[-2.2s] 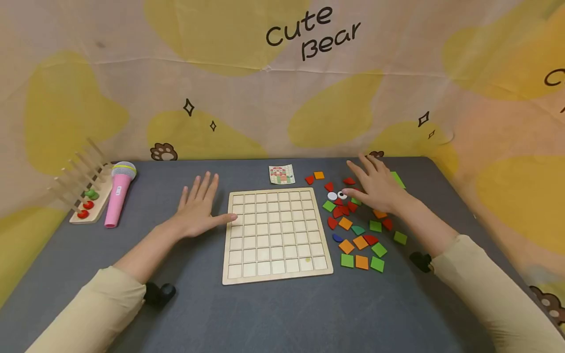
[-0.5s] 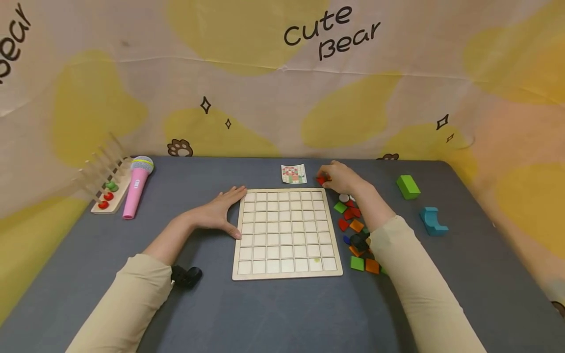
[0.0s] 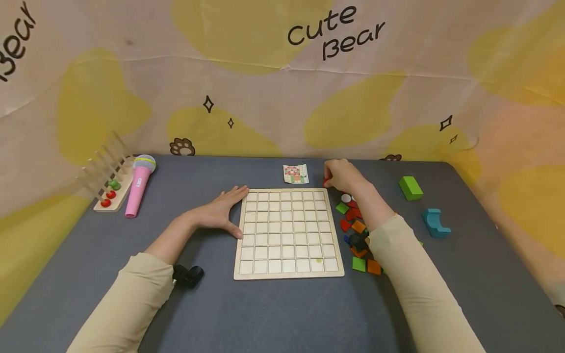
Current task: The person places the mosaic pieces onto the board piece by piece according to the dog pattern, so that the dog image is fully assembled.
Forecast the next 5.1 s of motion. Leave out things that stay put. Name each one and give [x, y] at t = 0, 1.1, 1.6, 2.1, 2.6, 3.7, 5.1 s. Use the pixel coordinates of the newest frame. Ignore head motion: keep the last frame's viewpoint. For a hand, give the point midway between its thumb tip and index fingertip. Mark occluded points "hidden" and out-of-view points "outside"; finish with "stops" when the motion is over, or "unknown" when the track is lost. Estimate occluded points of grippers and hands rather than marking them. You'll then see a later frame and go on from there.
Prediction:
red quarter-circle tile: [326, 180] [270, 189] [262, 196] stops
right hand: [323, 183] [264, 184] [257, 192] [258, 193] [259, 195] [330, 171] [324, 172]

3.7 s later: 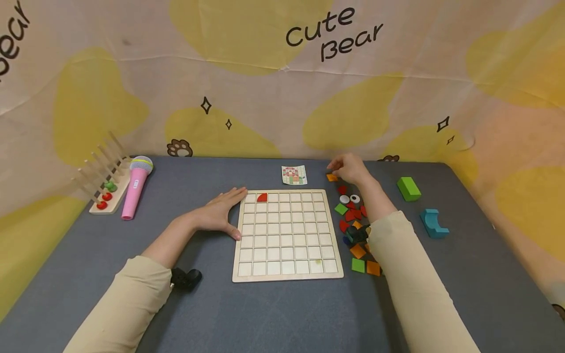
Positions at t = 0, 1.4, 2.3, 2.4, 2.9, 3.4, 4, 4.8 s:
orange square tile: [332, 177] [327, 175] [279, 191] [276, 192] [272, 196] stops
right hand: [328, 172] [322, 173] [274, 188] [272, 189] [269, 193] [269, 195] [280, 178] [349, 173]

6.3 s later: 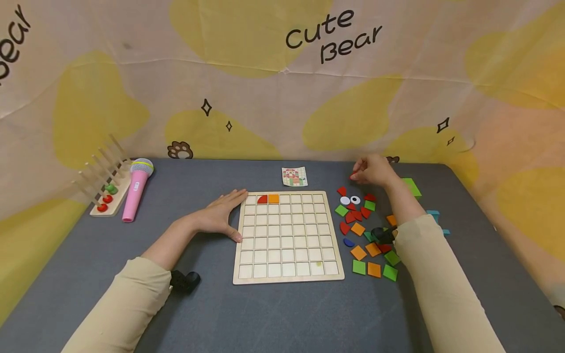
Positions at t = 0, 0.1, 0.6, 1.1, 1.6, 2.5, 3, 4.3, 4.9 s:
red quarter-circle tile: [355, 176] [349, 175] [317, 184] [293, 188] [285, 197] stops
right hand: [351, 176] [344, 175] [308, 178] [287, 188] [278, 193] [278, 197] [279, 197] [339, 190] [340, 192]

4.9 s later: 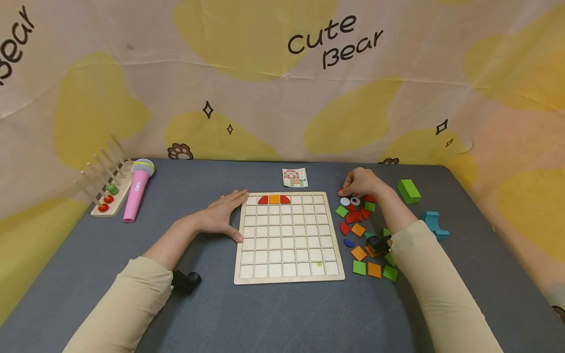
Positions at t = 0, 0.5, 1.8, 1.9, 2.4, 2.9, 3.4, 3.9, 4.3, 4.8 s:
red quarter-circle tile: [342, 192] [340, 189] [287, 190] [280, 191] [254, 205] [251, 210] stops
right hand: [340, 193] [337, 191] [283, 191] [276, 193] [250, 205] [248, 205] [247, 206] [247, 208] [247, 210] [268, 192]

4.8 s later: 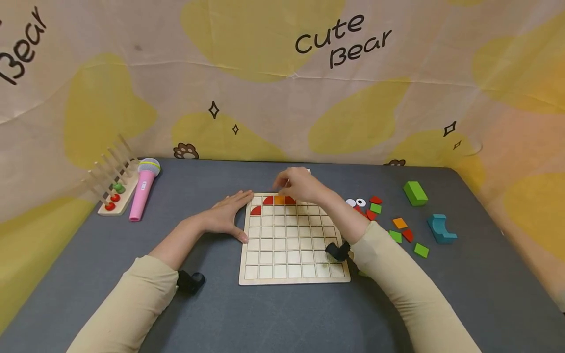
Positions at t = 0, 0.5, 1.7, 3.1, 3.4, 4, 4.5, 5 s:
green square tile: [347, 213] [347, 213] [348, 213] [290, 199] [273, 200] [256, 216] [255, 219] [255, 221]
right hand: [273, 192] [329, 197] [344, 215] [284, 196] [268, 198] [252, 213] [251, 217] [251, 217]

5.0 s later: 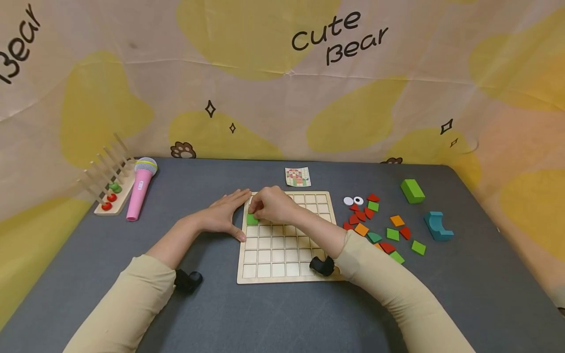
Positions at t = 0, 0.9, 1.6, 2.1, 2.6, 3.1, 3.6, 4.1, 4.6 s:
red quarter-circle tile: [373, 198] [373, 198] [373, 198] [373, 198] [374, 198] [374, 195] [355, 188] [303, 203] [266, 217]
right hand: [249, 216] [259, 207] [342, 183] [372, 195] [372, 199] [372, 197] [351, 190] [297, 206] [263, 216]

